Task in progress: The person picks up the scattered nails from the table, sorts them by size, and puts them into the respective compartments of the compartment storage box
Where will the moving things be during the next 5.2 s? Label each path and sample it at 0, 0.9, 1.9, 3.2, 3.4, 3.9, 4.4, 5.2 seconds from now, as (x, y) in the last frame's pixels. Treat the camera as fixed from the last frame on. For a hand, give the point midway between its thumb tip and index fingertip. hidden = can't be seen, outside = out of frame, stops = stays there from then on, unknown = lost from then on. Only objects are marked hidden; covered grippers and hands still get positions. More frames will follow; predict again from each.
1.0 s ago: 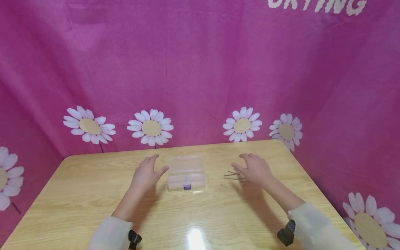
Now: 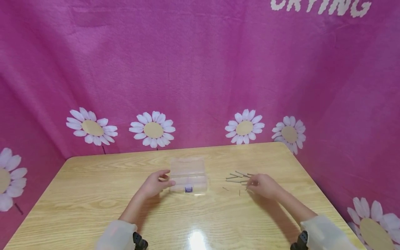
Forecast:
short nail: (244, 185) (244, 185) (245, 185) (220, 181) (213, 179) (195, 179) (179, 181) (178, 185)
right hand: (248, 184) (247, 186) (248, 185) (224, 179) (217, 178) (201, 176) (185, 179) (184, 180)

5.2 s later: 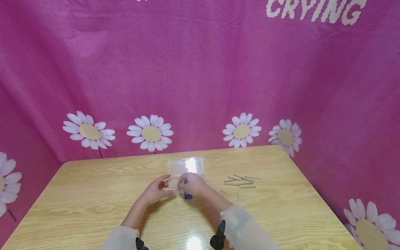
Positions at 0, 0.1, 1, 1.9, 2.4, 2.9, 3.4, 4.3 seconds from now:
short nail: (238, 196) (238, 196) (238, 196) (238, 196) (238, 196) (238, 196) (237, 197) (228, 195)
right hand: (182, 183) (182, 182) (208, 180) (238, 189) (238, 192) (238, 193) (238, 193) (231, 191)

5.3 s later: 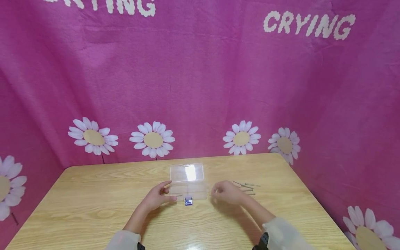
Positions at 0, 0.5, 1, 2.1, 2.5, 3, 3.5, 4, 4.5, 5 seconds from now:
short nail: (211, 197) (201, 192) (193, 190) (179, 192) (179, 193) (179, 194) hidden hidden hidden hidden
right hand: (214, 192) (205, 188) (197, 186) (184, 188) (183, 189) (183, 189) (183, 188) (193, 186) (206, 185) (218, 188)

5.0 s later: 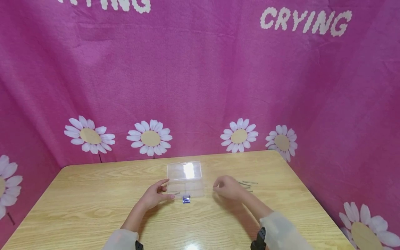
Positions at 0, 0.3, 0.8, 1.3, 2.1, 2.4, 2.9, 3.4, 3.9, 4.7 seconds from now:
short nail: (221, 196) (221, 196) (221, 196) (221, 196) (216, 189) (210, 188) (200, 187) (192, 187) (184, 186) (177, 191)
right hand: (215, 186) (221, 190) (224, 194) (224, 194) (221, 187) (215, 186) (206, 186) (199, 186) (190, 186) (183, 187)

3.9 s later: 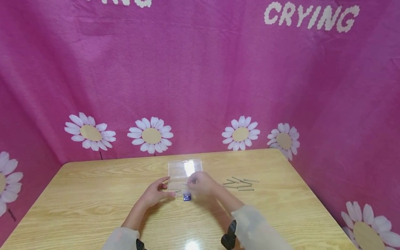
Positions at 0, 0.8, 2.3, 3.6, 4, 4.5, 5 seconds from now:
short nail: (185, 184) (178, 190) hidden hidden hidden hidden hidden
right hand: (191, 184) (184, 185) (194, 180) (227, 175) (239, 175) (250, 177) (254, 178)

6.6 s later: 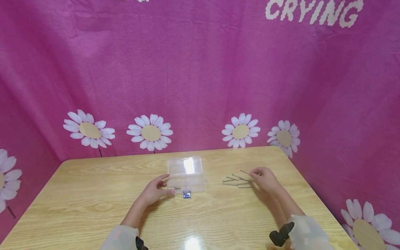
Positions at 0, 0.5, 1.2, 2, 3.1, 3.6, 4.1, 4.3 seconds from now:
long steel nail: (247, 173) (237, 172) (226, 174) (213, 177) (195, 183) (193, 185) stops
right hand: (250, 172) (241, 171) (230, 173) (218, 174) (201, 180) stops

